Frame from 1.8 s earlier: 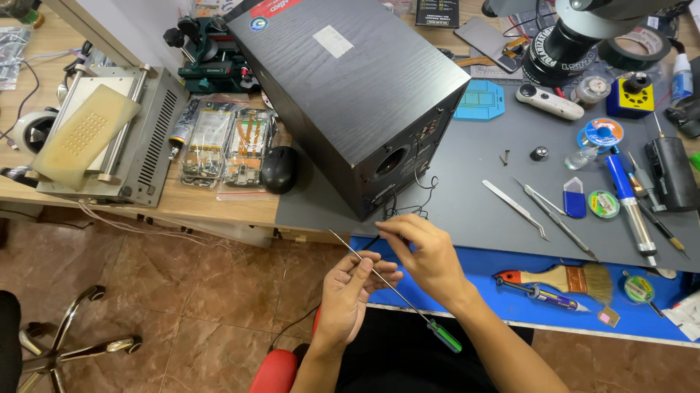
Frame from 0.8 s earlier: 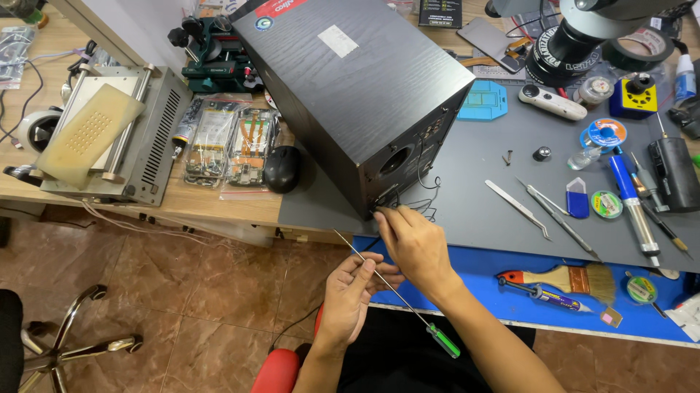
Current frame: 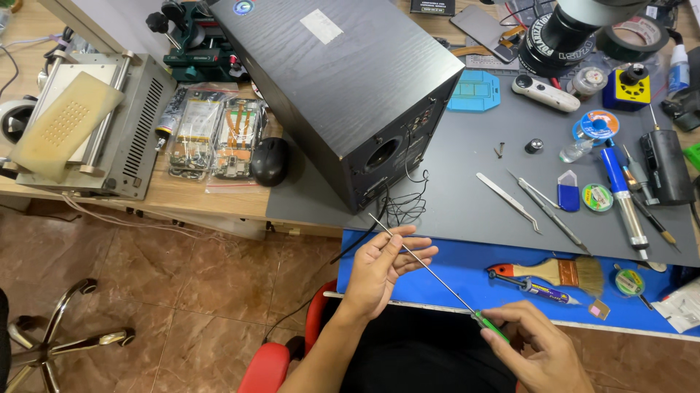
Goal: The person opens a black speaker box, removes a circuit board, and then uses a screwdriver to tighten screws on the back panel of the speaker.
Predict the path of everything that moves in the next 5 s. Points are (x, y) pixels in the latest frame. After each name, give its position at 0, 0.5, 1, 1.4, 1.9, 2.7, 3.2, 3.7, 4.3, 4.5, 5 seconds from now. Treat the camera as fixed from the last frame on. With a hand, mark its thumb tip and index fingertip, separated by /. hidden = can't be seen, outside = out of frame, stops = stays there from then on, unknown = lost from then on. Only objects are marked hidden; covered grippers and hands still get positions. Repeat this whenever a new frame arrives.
long screwdriver with green handle: (439, 278) (434, 275) (436, 275) (433, 276) (432, 274) (417, 296) (418, 297) (423, 297) (476, 277) (480, 254) (472, 245)
small dark screw: (497, 152) (497, 152) (497, 152) (497, 152) (497, 152) (499, 148) (416, 180) (408, 180) stops
left hand: (400, 242)/(416, 236) (396, 238)/(412, 232) (396, 237)/(408, 235) (392, 234)/(403, 236) (390, 233)/(399, 232) (388, 255)/(398, 256) (391, 255)/(401, 257) (398, 256)/(408, 257) (450, 234)/(457, 237) (445, 214)/(455, 216) (447, 216)/(456, 209)
right hand: (486, 341)/(481, 322) (481, 335)/(477, 317) (481, 342)/(488, 314) (471, 332)/(481, 318) (473, 325)/(478, 327) (501, 161)/(503, 159) (424, 185)/(417, 188) (423, 189)/(415, 185) (510, 289)/(498, 274) (527, 317)/(521, 298) (515, 300)/(515, 284)

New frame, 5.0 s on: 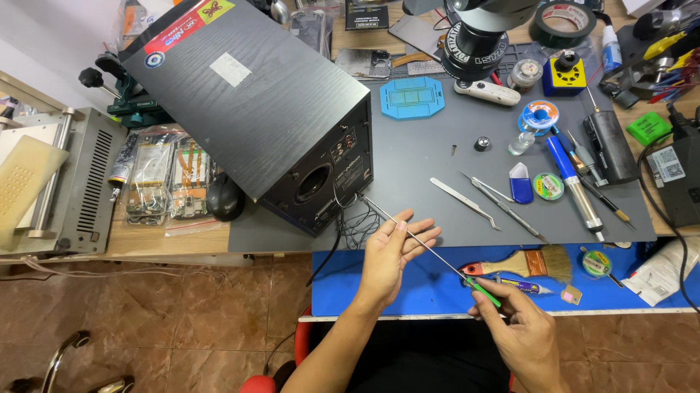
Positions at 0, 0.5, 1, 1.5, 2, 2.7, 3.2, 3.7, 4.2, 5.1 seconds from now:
long screwdriver with green handle: (432, 252) (429, 248) (430, 249) (433, 244) (427, 245) (432, 313) (323, 277) (299, 283) (316, 284) (384, 292)
small dark screw: (454, 148) (454, 148) (454, 148) (454, 148) (454, 148) (451, 141) (355, 262) (342, 225) (337, 218) (323, 223)
left hand: (403, 227)/(414, 218) (401, 226)/(412, 216) (406, 227)/(413, 225) (406, 229)/(410, 225) (406, 228)/(410, 225) (424, 292)/(428, 295) (304, 276)/(314, 265) (283, 283)/(292, 274) (299, 280)/(309, 271) (372, 279)/(380, 276)
right hand: (478, 303)/(478, 286) (476, 301)/(476, 284) (477, 310)/(496, 281) (491, 298)/(491, 286) (494, 292)/(483, 300) (469, 162)/(454, 149) (365, 270)/(363, 265) (347, 230)/(350, 229) (344, 228)/(349, 227) (409, 331)/(411, 308)

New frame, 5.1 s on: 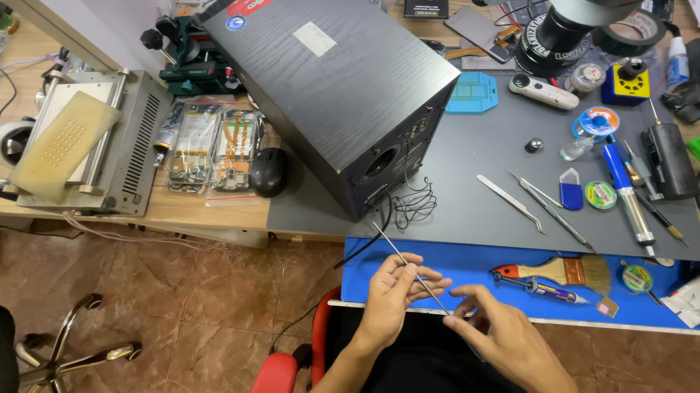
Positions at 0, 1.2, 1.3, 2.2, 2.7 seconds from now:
long screwdriver with green handle: (424, 285) (432, 282) (432, 283) (436, 275) (437, 275)
left hand: (415, 271)/(422, 268) (416, 261)/(426, 256) (417, 261)/(426, 255) (417, 251)/(423, 250) (414, 249)/(419, 248)
right hand: (448, 327)/(449, 303) (455, 334)/(457, 328) (456, 332)/(455, 327) (494, 333)/(480, 329) (484, 332)/(469, 324)

